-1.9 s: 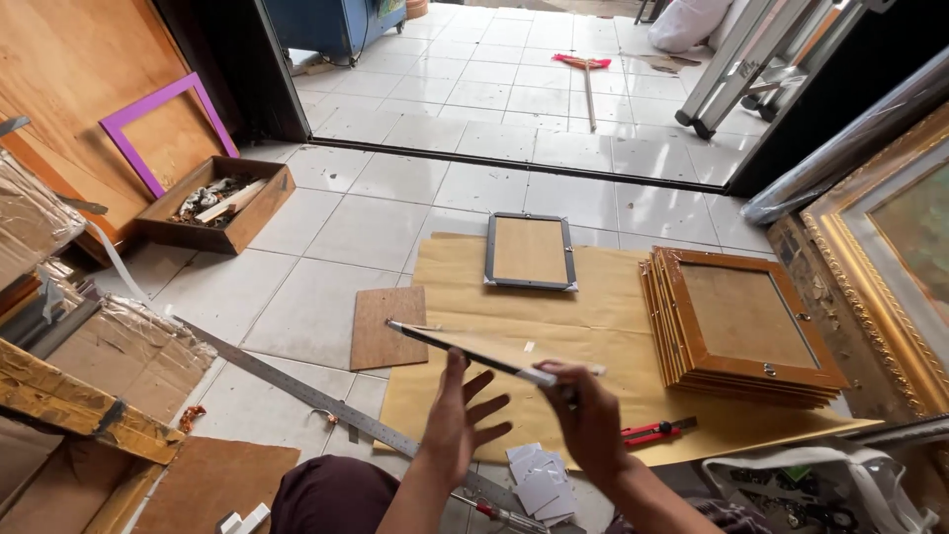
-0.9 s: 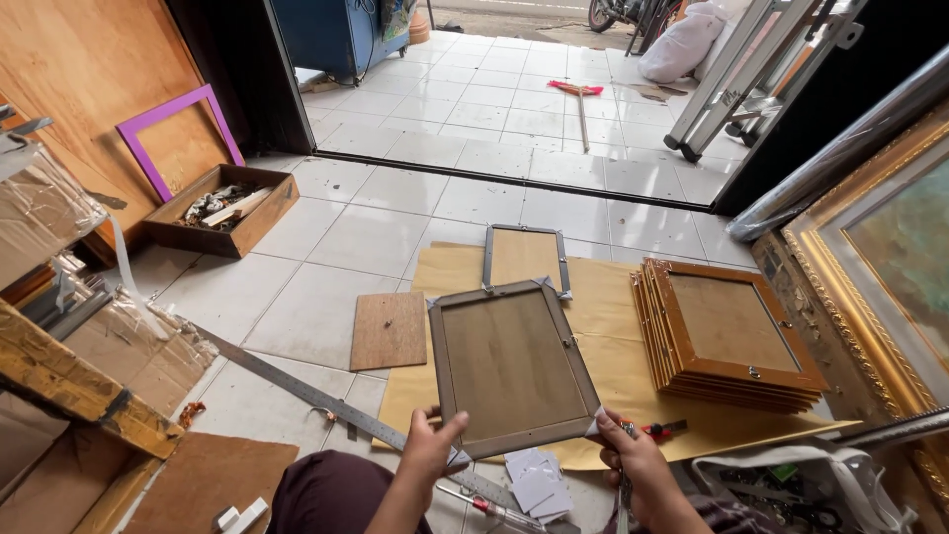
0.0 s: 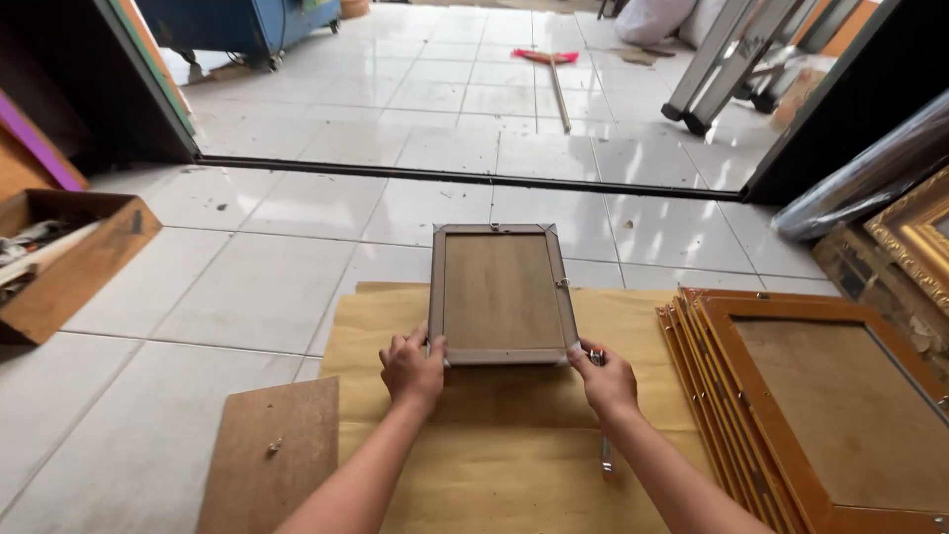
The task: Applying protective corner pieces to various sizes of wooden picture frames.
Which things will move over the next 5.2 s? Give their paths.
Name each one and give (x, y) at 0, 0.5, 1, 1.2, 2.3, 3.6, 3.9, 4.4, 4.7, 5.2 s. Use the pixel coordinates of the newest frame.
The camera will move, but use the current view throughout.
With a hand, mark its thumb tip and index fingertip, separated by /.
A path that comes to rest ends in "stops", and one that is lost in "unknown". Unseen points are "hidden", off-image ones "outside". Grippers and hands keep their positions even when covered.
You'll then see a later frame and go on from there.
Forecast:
dark picture frame with white corners: (501, 294) (495, 275) (497, 295) stops
gold wooden picture frame: (838, 408) (838, 408) (838, 408) (838, 408) (838, 408) (838, 408) (838, 408) (838, 408) (838, 408) (879, 375)
metal stapler with orange tips: (602, 415) (597, 396) outside outside hidden outside stops
left hand: (444, 340)/(427, 330) (429, 307)/(407, 301) outside outside outside outside outside outside outside outside
right hand: (571, 353)/(581, 344) (571, 328)/(580, 322) outside outside outside outside outside outside outside outside

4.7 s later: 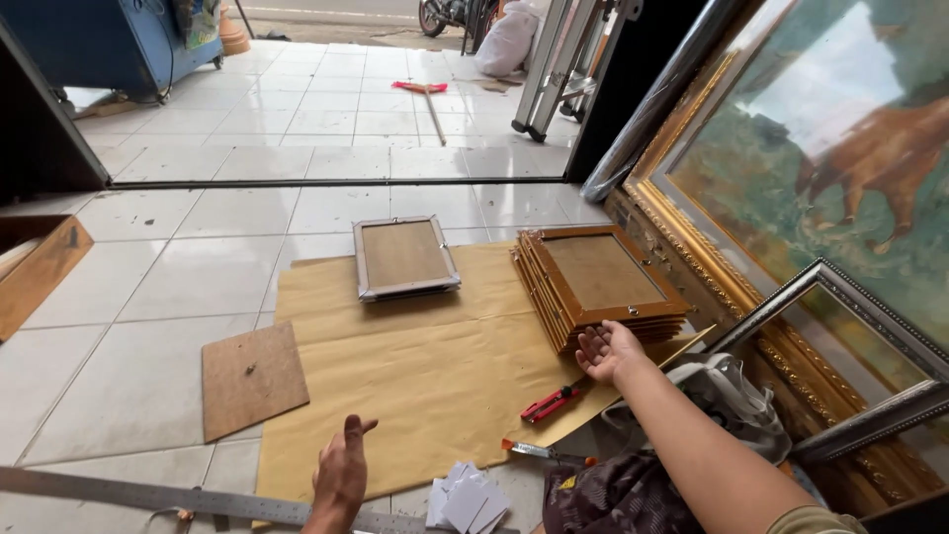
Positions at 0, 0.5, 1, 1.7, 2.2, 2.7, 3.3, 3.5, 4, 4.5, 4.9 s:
gold wooden picture frame: (602, 273) (615, 263) (488, 271) (360, 385) (357, 379) (358, 377) (363, 373) (364, 368) (363, 367) (358, 367) (361, 375)
white paper corner piece: hidden hidden hidden hidden (472, 491) (471, 385) (452, 324) (453, 315) (451, 314) (451, 315) (456, 328)
left hand: (350, 415)/(376, 424) (350, 412)/(381, 427) (428, 400)/(409, 350) (409, 369)/(405, 365) (434, 337)/(407, 339) (445, 329)/(425, 327) (450, 335)/(426, 337) (461, 329)/(411, 332) (451, 326)/(417, 326) (453, 325)/(423, 319) (448, 340)/(453, 329)
right hand: (607, 323)/(598, 327) (615, 289)/(606, 305) (565, 317)/(556, 321) (479, 347)/(461, 382) (486, 510)/(465, 483) (487, 387)/(484, 377) (464, 328)/(469, 313) (464, 328)/(482, 316) (449, 349)/(466, 310) (458, 332)/(463, 318) (466, 338)/(485, 327)

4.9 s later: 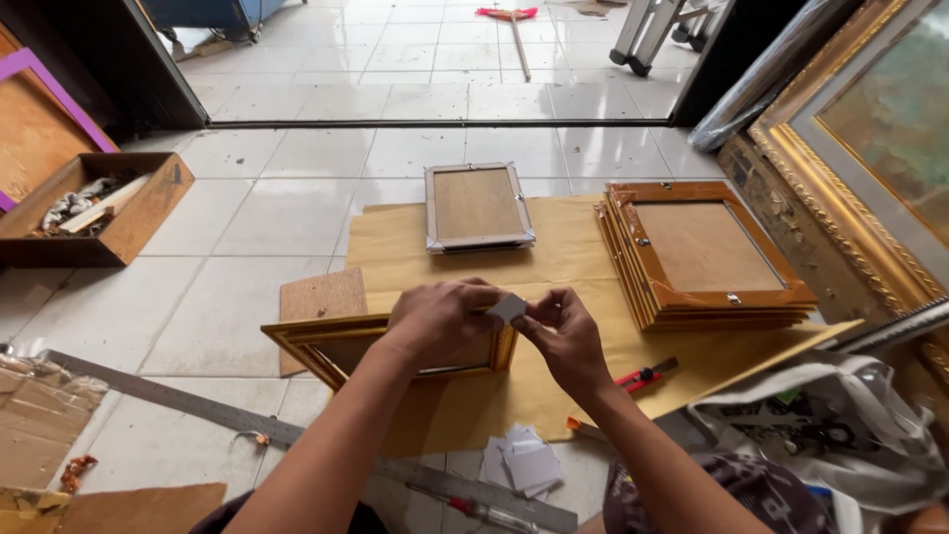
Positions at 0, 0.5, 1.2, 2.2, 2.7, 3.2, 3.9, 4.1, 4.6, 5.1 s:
gold wooden picture frame: (400, 349) (384, 400) (388, 454) (384, 452) (368, 407) (389, 376) (391, 366) (387, 367) (385, 374) (381, 375)
metal stapler with orange tips: (586, 430) (589, 472) outside outside outside (505, 423) (499, 434) (465, 477) (437, 471) (454, 474)
white paper corner piece: (507, 309) (515, 372) (530, 468) (521, 468) (503, 414) (505, 351) (504, 348) (495, 348) (497, 365) (496, 363)
left hand: (496, 324)/(504, 310) (503, 387)/(510, 368) (505, 484)/(514, 466) (504, 483)/(505, 466) (477, 431)/(484, 411) (490, 363)/(481, 344) (488, 359)/(475, 358) (489, 351)/(472, 356) (492, 365)/(471, 367) (492, 364)/(468, 370)
right hand: (519, 321)/(543, 308) (581, 455)/(585, 441) (553, 453)/(561, 419) (533, 470)/(528, 440) (514, 420)/(507, 385) (507, 368)/(518, 348) (513, 362)/(524, 337) (508, 364)/(497, 350) (497, 353)/(495, 343) (500, 347)/(508, 327)

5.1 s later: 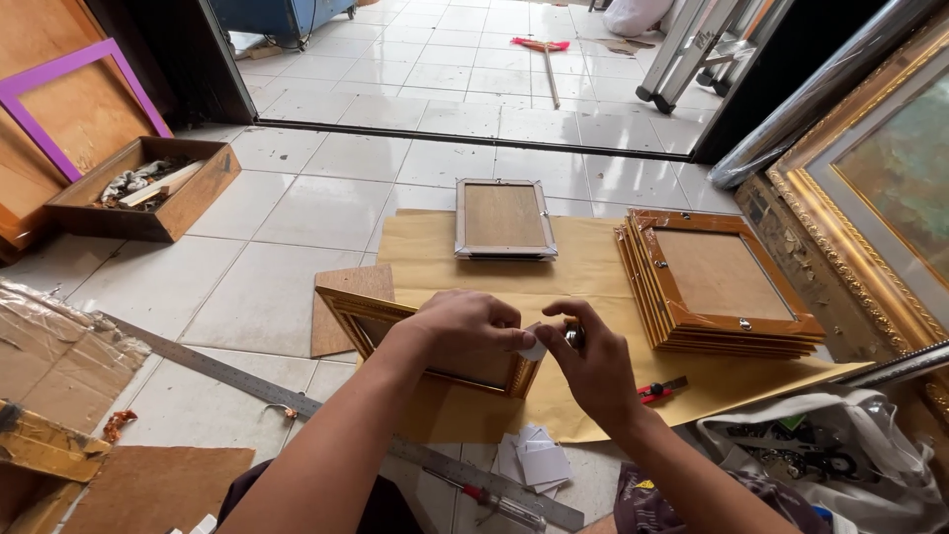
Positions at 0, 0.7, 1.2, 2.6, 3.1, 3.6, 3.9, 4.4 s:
gold wooden picture frame: (430, 344) (425, 356) (408, 396) (399, 409) (411, 358) (456, 362) (472, 344) (511, 347)
metal stapler with orange tips: (572, 334) (566, 357) (566, 381) (553, 450) (540, 356) (569, 377) (580, 401) (580, 394)
white paper corner piece: (532, 344) (533, 362) (523, 424) (514, 461) (518, 366) (571, 316) (594, 340) (572, 353)
left hand: (530, 343)/(505, 349) (521, 362)/(518, 348) (514, 429)/(506, 420) (495, 461)/(494, 455) (475, 344)/(464, 321) (374, 377)/(373, 375) (447, 326)/(445, 317) (549, 335)/(534, 321)
right hand: (538, 330)/(545, 314) (531, 364)/(529, 352) (549, 365)/(544, 388) (517, 462)/(508, 435) (516, 371)/(514, 357) (581, 312)/(563, 318) (607, 332)/(592, 340) (560, 414)/(582, 399)

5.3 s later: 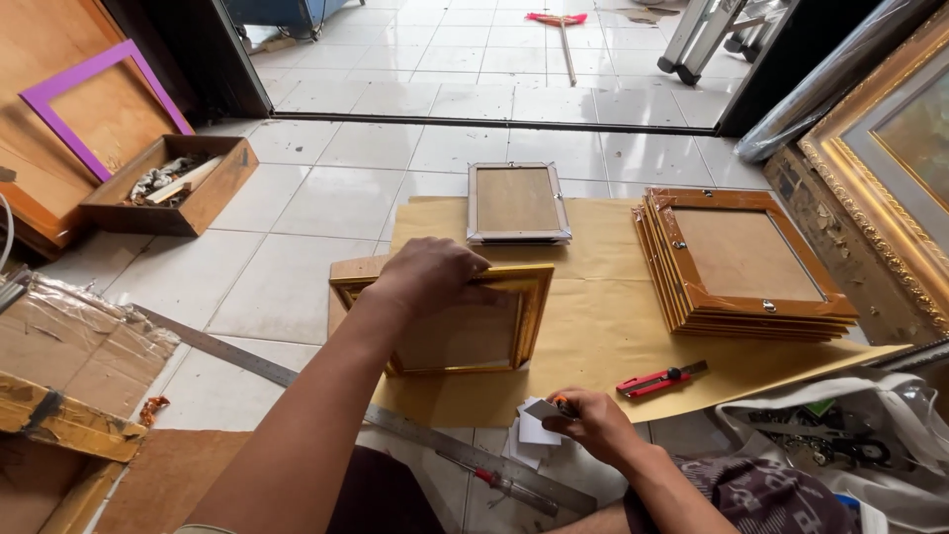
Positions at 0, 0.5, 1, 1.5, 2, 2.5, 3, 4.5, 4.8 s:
gold wooden picture frame: (448, 320) (444, 322) (444, 320) (440, 323) (442, 324) (440, 324) (440, 320) (425, 430) (418, 427)
metal stapler with orange tips: (566, 406) (601, 406) (571, 342) (558, 346) (555, 347) (570, 325) (576, 317) (580, 471) (579, 464)
white paper corner piece: (523, 366) (522, 367) hidden hidden hidden hidden hidden (509, 387) (507, 385)
white paper corner piece: (541, 409) (572, 359) (535, 295) (531, 285) (543, 286) (535, 282) (536, 280) (526, 468) (527, 435)
left hand: (496, 300)/(468, 292) (490, 292)/(486, 284) (537, 318)/(518, 280) (538, 305)/(497, 297) (550, 306)/(494, 301) (543, 298)/(503, 289) (543, 295)/(505, 295) (506, 483)/(521, 461) (503, 482)/(518, 458)
right hand: (548, 428)/(550, 416) (588, 363)/(581, 352) (556, 305)/(553, 293) (548, 305)/(553, 293) (553, 300)/(563, 290) (542, 305)/(556, 282) (540, 301)/(555, 285) (555, 506)/(526, 445) (545, 500)/(527, 445)

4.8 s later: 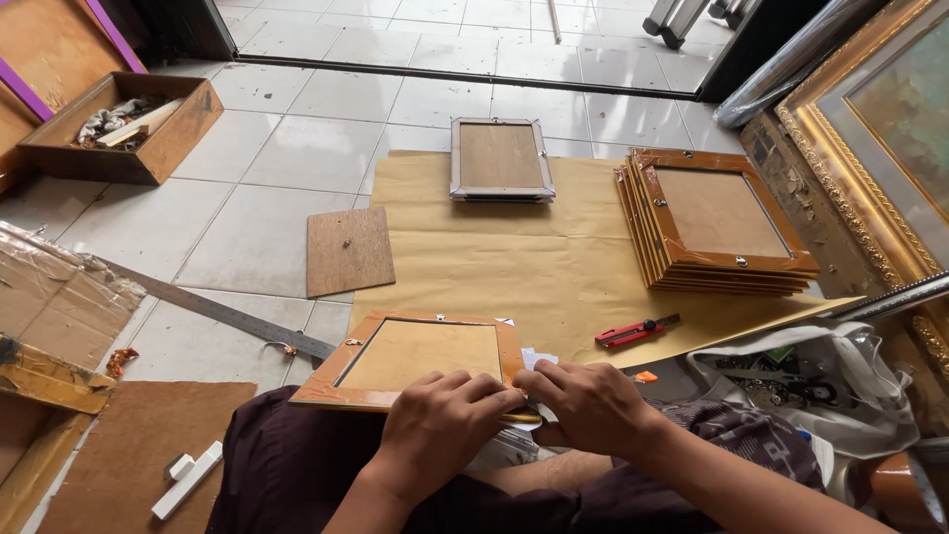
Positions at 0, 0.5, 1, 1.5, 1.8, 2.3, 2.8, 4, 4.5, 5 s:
gold wooden picture frame: (418, 362) (417, 359) (420, 278) (438, 254) (443, 252) (436, 253) (399, 304) (403, 336) (403, 335) (417, 262)
metal stapler with orange tips: (571, 398) (568, 390) (564, 289) (556, 247) (555, 239) (562, 231) (595, 329) (542, 370) (534, 363) (544, 246)
white paper corner piece: (525, 369) (527, 322) (529, 278) (528, 233) (527, 230) (533, 232) (513, 319) (508, 382) (503, 371) (507, 245)
left hand: (501, 412)/(516, 389) (504, 407)/(509, 393) (507, 277)/(511, 261) (522, 218)/(520, 216) (522, 218)/(520, 218) (523, 222)/(521, 220) (503, 313)/(505, 308) (493, 383)/(491, 369) (493, 373)/(474, 359) (320, 295)/(288, 295)
right hand: (537, 432)/(522, 380) (518, 430)/(522, 379) (533, 291)/(537, 253) (539, 241)/(538, 211) (535, 233)/(530, 205) (532, 236)/(534, 223) (566, 259)/(566, 298) (507, 385)/(500, 358) (506, 377)/(502, 356) (517, 250)/(516, 232)

